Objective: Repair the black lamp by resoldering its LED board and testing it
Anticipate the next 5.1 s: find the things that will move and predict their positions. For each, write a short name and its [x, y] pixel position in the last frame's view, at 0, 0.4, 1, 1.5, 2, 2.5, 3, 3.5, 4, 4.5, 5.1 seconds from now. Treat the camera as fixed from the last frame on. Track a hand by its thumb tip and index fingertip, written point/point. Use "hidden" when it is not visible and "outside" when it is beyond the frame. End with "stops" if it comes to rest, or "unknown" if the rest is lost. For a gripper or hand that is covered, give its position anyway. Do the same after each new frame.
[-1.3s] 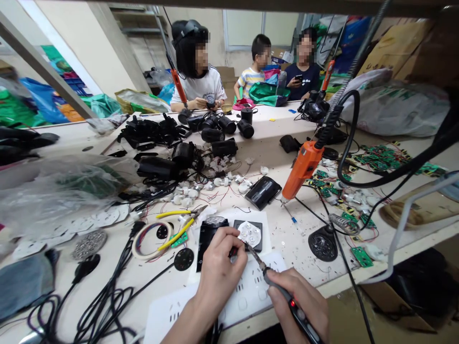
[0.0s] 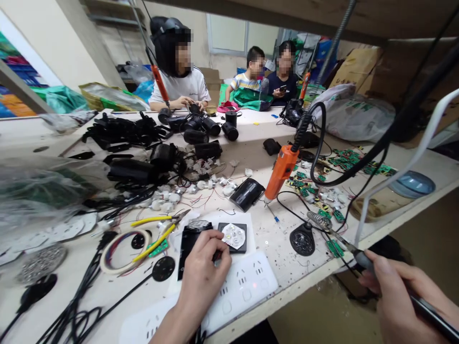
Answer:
grey and black soldering iron: hidden [361, 258] [331, 247] stops
black perforated disc: [164, 269] [164, 269] [164, 269] [164, 269] [164, 269] [168, 275] [159, 283] [152, 284] [152, 286] [151, 286] [156, 268]
left hand: [222, 248]/[225, 254] [220, 250]/[226, 256] [221, 255]/[228, 259] [123, 271]/[127, 272] [168, 281]/[172, 253] [164, 282]/[174, 270] [149, 295]/[168, 271] [144, 298]/[159, 274] [144, 297]/[159, 273] [145, 298]/[159, 263] [157, 279]/[158, 255]

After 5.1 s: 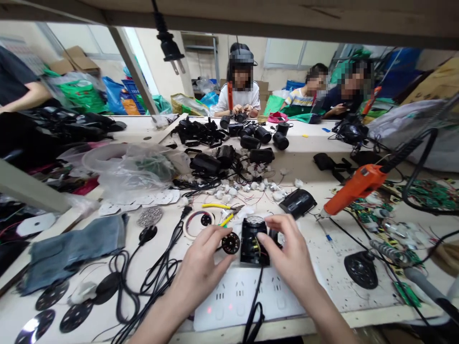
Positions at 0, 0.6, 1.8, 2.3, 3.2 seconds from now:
orange electric screwdriver: [355, 188] [355, 188] [367, 218] [375, 232] [445, 272]
black perforated disc: [230, 243] [258, 234] [255, 237] [267, 239] [294, 255]
left hand: [230, 251]/[233, 233] [260, 244]/[256, 225] [255, 246]/[245, 227] [257, 243]/[259, 235] [290, 263]/[289, 256]
right hand: [267, 233]/[267, 224] [292, 248]/[284, 228] [381, 224]/[342, 205] [423, 242]/[344, 218] outside/[384, 242]

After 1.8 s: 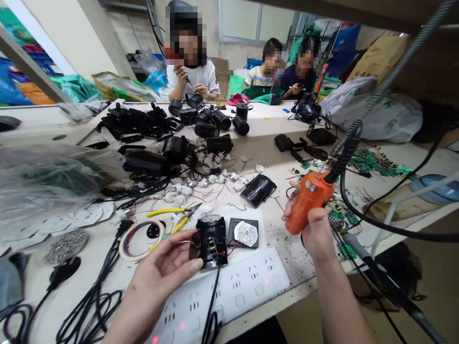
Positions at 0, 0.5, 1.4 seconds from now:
orange electric screwdriver: [308, 201] [313, 214] [358, 268]
black perforated disc: [195, 248] [202, 251] [233, 262]
left hand: [200, 256]/[194, 234] [200, 254]/[204, 243] [231, 271]/[237, 258]
right hand: [317, 207]/[290, 189] [349, 220]/[289, 204] [449, 294]/[307, 239]

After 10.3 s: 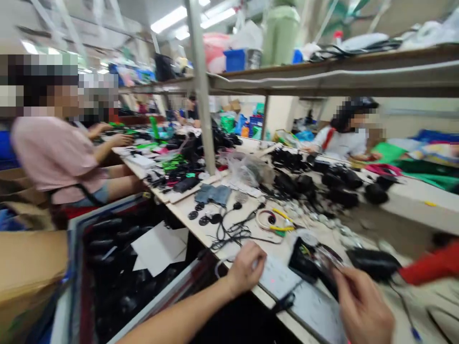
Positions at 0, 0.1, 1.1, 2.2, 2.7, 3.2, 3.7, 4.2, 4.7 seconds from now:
black lamp housing with cord: [305, 260] [305, 260] [309, 254] [303, 250] [303, 250] [302, 252] [302, 250] [298, 249] [298, 249]
round white LED board module: [326, 260] [327, 261] [337, 259] [318, 247] [318, 247] [315, 246] [315, 244] [312, 239] [315, 243]
left hand: [262, 257]/[265, 263] [263, 257]/[267, 263] [310, 270]/[304, 234] [262, 308]/[262, 296] [258, 319]/[248, 318] [294, 260]/[300, 245] [293, 263]/[295, 250] [293, 265]/[302, 259] [295, 260]/[300, 236]
right hand: [340, 278]/[339, 276] [337, 274]/[337, 276] [348, 264]/[349, 276] [269, 340]/[268, 319] outside/[265, 326] [321, 256]/[312, 258] [323, 253]/[315, 258] [325, 253]/[320, 253] [322, 247]/[325, 255]

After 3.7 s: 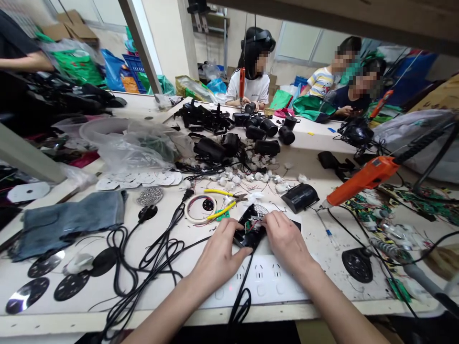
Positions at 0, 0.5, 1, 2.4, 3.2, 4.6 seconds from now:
round white LED board module: [260, 215] [259, 218] [262, 218] [258, 222] stops
left hand: [246, 248]/[244, 232] [247, 253]/[254, 241] [246, 245]/[244, 213] [245, 223]/[243, 213] [248, 226]/[244, 214] [258, 223]/[249, 217]
right hand: [270, 221]/[264, 229] [275, 226]/[271, 230] [270, 220]/[273, 223] [268, 224]/[269, 226] [265, 225]/[265, 228] [264, 224]/[267, 231]

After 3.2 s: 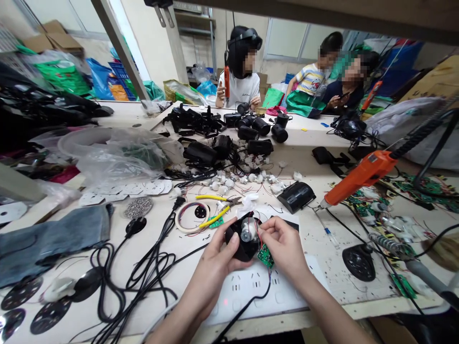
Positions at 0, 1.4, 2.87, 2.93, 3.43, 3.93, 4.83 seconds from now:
black lamp housing with cord: [242, 240] [245, 236] [236, 242] [235, 246] [216, 258] [125, 264] [115, 312]
round white LED board module: [250, 229] [250, 227] [243, 232] [242, 232] hidden hidden [108, 316]
left hand: [240, 232]/[237, 219] [250, 229]/[242, 222] [241, 224]/[234, 224] [240, 220]/[232, 225] [218, 235]/[207, 239] [105, 259]/[87, 269] [92, 308]/[80, 308]
right hand: [259, 229]/[260, 232] [258, 229]/[262, 235] [256, 229]/[242, 228] [255, 231]/[239, 229] [242, 265]/[226, 256] outside outside

